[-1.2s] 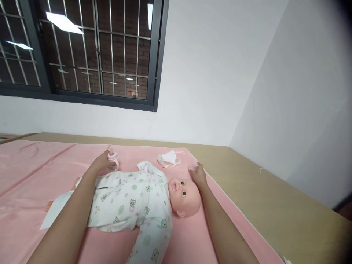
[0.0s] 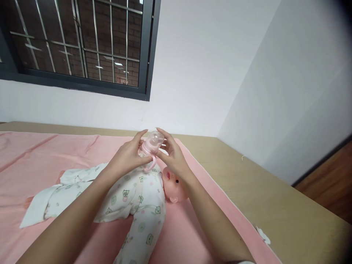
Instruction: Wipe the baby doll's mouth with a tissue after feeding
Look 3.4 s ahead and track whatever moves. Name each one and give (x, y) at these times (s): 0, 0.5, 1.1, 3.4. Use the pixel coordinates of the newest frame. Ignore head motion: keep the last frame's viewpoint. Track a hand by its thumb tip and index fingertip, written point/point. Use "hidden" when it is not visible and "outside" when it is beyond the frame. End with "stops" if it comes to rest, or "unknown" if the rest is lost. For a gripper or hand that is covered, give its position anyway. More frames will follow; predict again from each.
pink baby bottle with handles: (149, 153) (148, 150) (169, 140) (192, 156)
clear bottle cap: (156, 139) (150, 133) (172, 128) (192, 147)
left hand: (151, 157)/(149, 131) (150, 153)/(142, 126) (147, 154)/(143, 148) (91, 152)/(98, 149)
right hand: (153, 149)/(157, 127) (152, 156)/(159, 128) (164, 147)/(177, 127) (189, 158)/(198, 151)

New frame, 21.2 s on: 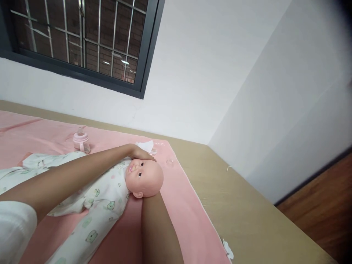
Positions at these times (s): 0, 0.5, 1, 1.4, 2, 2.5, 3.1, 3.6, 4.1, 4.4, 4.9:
white tissue: (146, 146) (146, 146) (146, 146) (146, 146) (148, 147) (126, 149) (121, 163) (116, 152) (111, 158) (121, 176) (125, 181)
left hand: (160, 162)/(152, 171) (162, 162)/(158, 167) (162, 169)/(157, 175) (157, 159)/(151, 166) (130, 138)/(135, 143) (121, 144)/(131, 131) (116, 160)/(121, 155) (115, 151)/(118, 149) (118, 151)/(115, 150) (130, 170)/(123, 167) (131, 174)/(125, 173)

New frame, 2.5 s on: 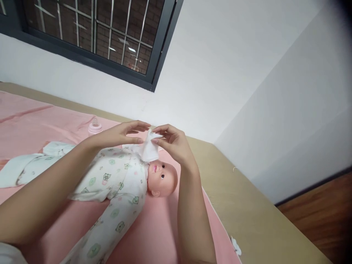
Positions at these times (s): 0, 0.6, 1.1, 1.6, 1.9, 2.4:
white tissue: (150, 147) (146, 161) (142, 150) (137, 155) (143, 173) (145, 177)
left hand: (143, 141)/(150, 127) (141, 157)/(143, 152) (142, 149)/(142, 147) (147, 150)/(142, 148) (153, 168)/(144, 164) (151, 171)/(145, 170)
right hand: (153, 140)/(153, 133) (151, 150)/(150, 139) (156, 139)/(158, 126) (161, 138)/(163, 125) (165, 147)/(166, 143) (164, 156)/(165, 155)

